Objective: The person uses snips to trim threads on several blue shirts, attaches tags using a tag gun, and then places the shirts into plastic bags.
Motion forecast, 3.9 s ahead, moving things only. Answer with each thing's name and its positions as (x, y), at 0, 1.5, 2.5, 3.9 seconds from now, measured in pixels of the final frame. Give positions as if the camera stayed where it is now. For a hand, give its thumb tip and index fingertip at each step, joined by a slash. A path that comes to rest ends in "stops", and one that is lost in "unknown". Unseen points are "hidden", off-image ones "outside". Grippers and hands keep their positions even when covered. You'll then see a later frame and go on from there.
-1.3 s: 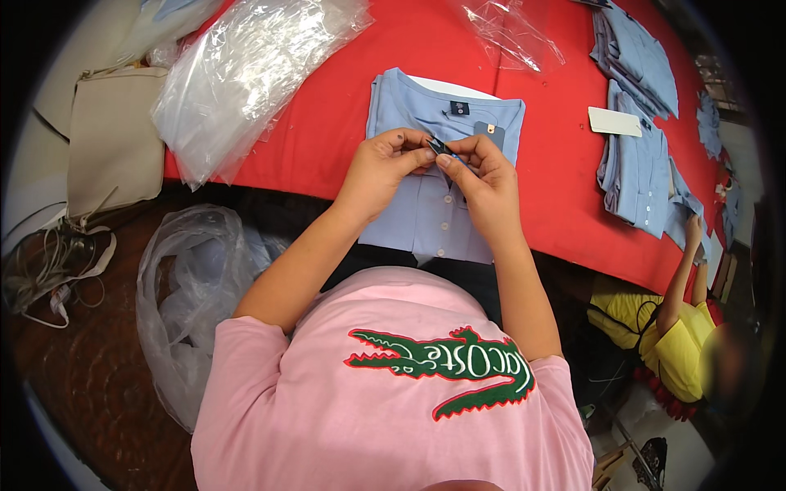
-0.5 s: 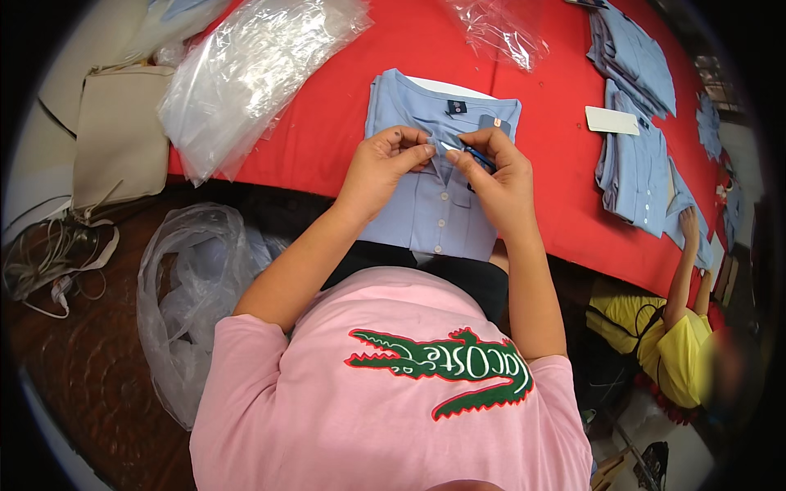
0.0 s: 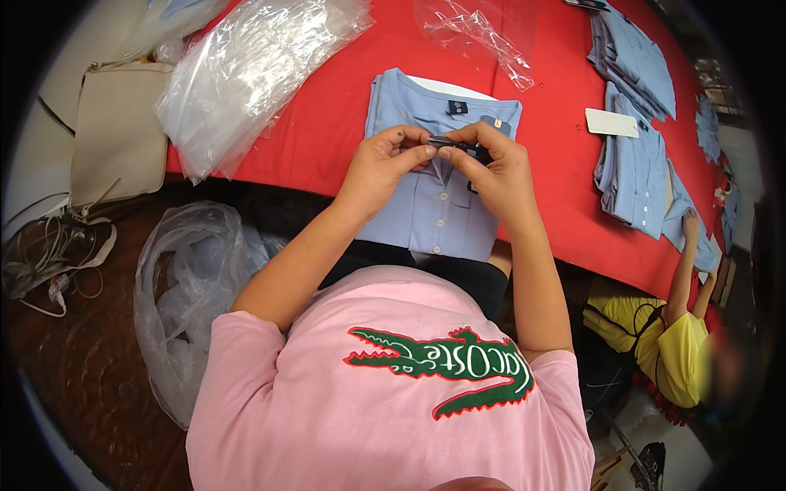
blue thread snips: (457, 145) (500, 162) (480, 178) (482, 172)
left hand: (429, 147)/(433, 142) (456, 155)/(454, 143) (461, 162)/(455, 152) (460, 145)/(460, 154)
right hand: (446, 154)/(452, 141) (487, 169)/(493, 151) (471, 178)/(472, 179) (471, 172)/(475, 170)

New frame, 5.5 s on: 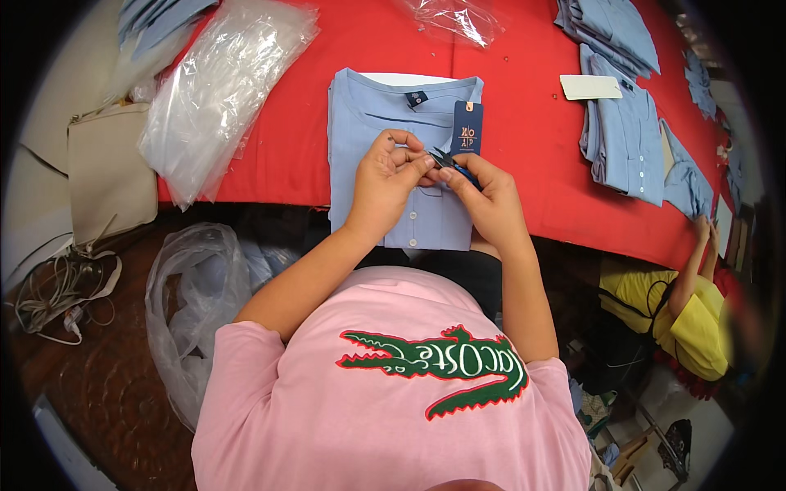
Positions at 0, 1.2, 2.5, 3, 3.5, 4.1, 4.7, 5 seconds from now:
blue thread snips: (454, 167) (543, 170) (570, 155) (439, 179) (450, 179) (448, 183) (436, 186) (435, 186)
left hand: (428, 159)/(418, 146) (335, 164)/(319, 139) (428, 194)/(426, 184) (411, 184)/(420, 171) (413, 181)/(416, 171) (413, 181)/(418, 173) (411, 173)/(408, 168) (408, 174)/(406, 167)
right hand: (444, 173)/(445, 172) (512, 160)/(524, 148) (562, 158)/(564, 149) (432, 185)/(439, 170) (432, 183)/(440, 170) (431, 186)/(436, 172) (425, 194)/(434, 182) (422, 193)/(431, 181)

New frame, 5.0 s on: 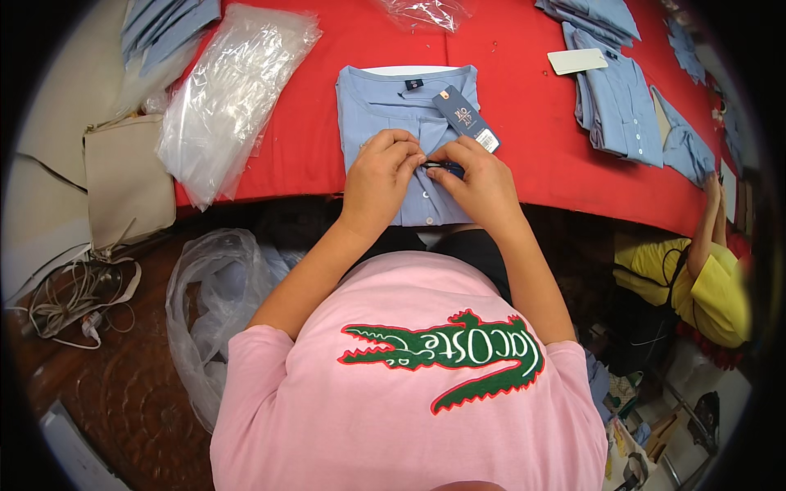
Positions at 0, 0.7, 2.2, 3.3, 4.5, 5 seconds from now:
blue thread snips: (443, 166) (468, 142) (559, 119) hidden (563, 130) (563, 130)
left hand: (417, 156)/(415, 150) (418, 195)/(411, 145) (199, 154)/(232, 197) (440, 213)/(445, 140) (432, 178)/(425, 170) (428, 175)/(423, 168)
right hand: (432, 173)/(439, 162) (460, 143)/(467, 120) (545, 114)/(553, 104) (526, 123)/(528, 110) (432, 119)/(435, 115) (441, 109)/(440, 89)

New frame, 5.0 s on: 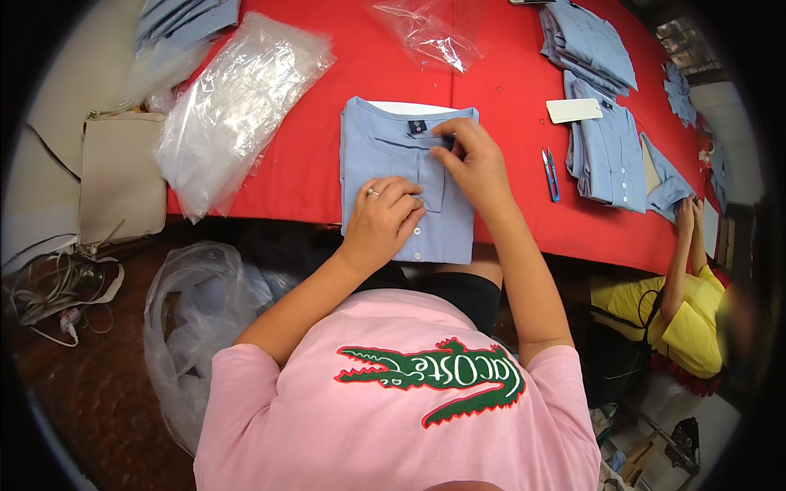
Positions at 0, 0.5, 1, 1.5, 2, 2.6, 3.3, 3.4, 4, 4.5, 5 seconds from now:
clear plastic bag: (432, 33) (432, 33) (451, 28) (702, 344) (628, 378) (573, 429) (441, 302) (451, 298) (458, 302) (438, 305) (441, 294)
navy hang tag: (470, 162) (470, 162) (470, 162) (470, 162) (470, 162) (470, 162) (470, 162) (470, 162) (443, 183) (433, 188) (433, 188)
left hand: (420, 214)/(417, 207) (404, 160)/(402, 151) (411, 10)/outside (635, 244)/(644, 232) (562, 376)/(617, 351) (508, 362)/(548, 315) (391, 270)/(390, 262) (399, 271)/(399, 265) (404, 280)/(409, 273) (384, 283)/(382, 281) (385, 279)/(382, 274)
right hand: (440, 151)/(442, 131) (519, 178)/(522, 171) (506, 176)/(509, 168) (642, 283)/(681, 267) (602, 347)/(609, 336) (585, 383)/(568, 360) (484, 263)/(493, 259) (488, 248)/(496, 241) (466, 193)/(470, 177) (478, 294)/(472, 268) (492, 256)/(495, 249)

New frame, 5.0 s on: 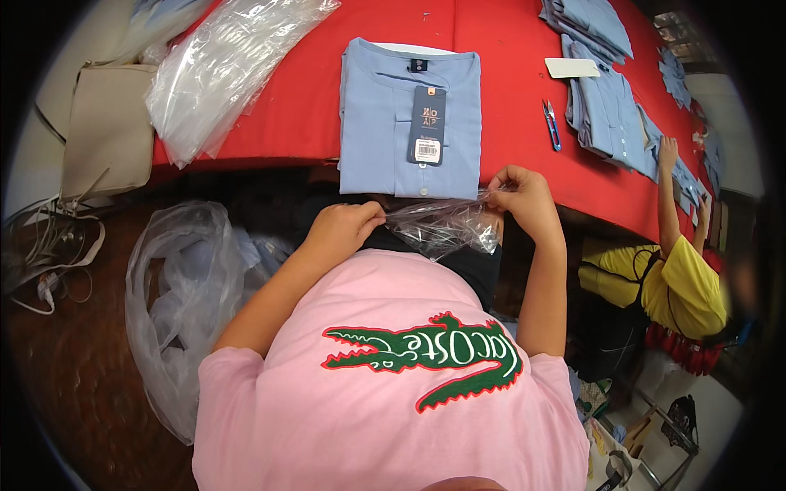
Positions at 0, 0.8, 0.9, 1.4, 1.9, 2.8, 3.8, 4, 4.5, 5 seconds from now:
clear plastic bag: (442, 226) (413, 215) (413, 218) (414, 208) (409, 193) (428, 185) (416, 182) (414, 183) (420, 170) (425, 163)
left hand: (380, 221)/(376, 217) (336, 196)/(331, 192) (335, 196)/(328, 194) (326, 170)/(323, 166) (339, 134)/(336, 130) (434, 142)/(451, 112) (410, 158)/(409, 138) (379, 146)/(372, 136) (376, 97)/(370, 90) (405, 54)/(391, 46)
right hand: (490, 197)/(493, 189) (469, 173)/(473, 168) (468, 179)/(473, 175) (466, 183)/(474, 183) (470, 175)/(476, 174) (496, 145)/(491, 143) (479, 142)/(476, 133) (482, 135)/(479, 130) (482, 103)/(480, 104) (474, 90)/(474, 85)

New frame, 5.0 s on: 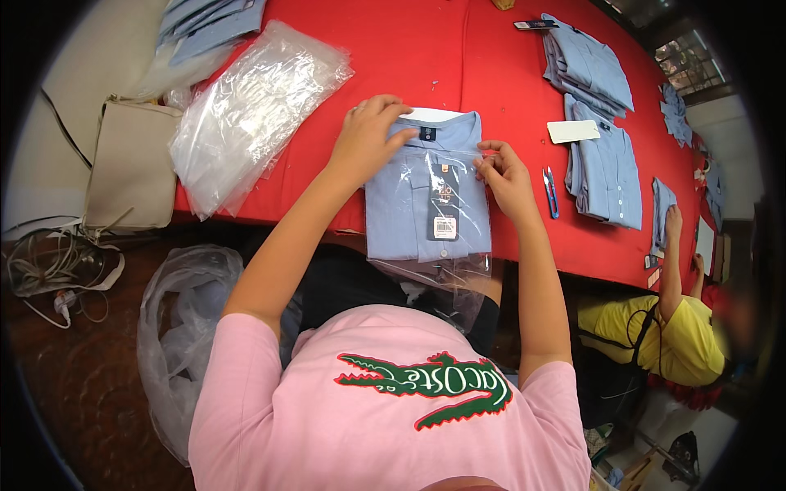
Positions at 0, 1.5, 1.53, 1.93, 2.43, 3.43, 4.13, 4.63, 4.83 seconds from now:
folded light blue shirt: (426, 187) (423, 210) (424, 210) (485, 27) (431, 107) stops
clear plastic bag: (430, 230) (423, 214) (424, 213) (491, 18) (432, 122) (433, 133) (431, 134) (433, 139) (430, 142)
navy hang tag: (443, 203) (442, 225) (445, 226) (570, 66) hidden hidden hidden hidden hidden
left hand: (413, 128)/(400, 118) (400, 121)/(392, 119) (402, 114)/(393, 114) outside (367, 220)/(365, 216) (402, 174)/(413, 157) (460, 172)/(469, 125) (460, 172)/(470, 127) (454, 177)/(468, 133)
right hand: (478, 161)/(478, 155) (479, 120)/(479, 124) (481, 116)/(480, 120) (674, 38)/(668, 23) (508, 215)/(507, 210) (412, 226)/(412, 217) (390, 277)/(380, 268) (454, 235)/(450, 220) (450, 256)/(442, 240)

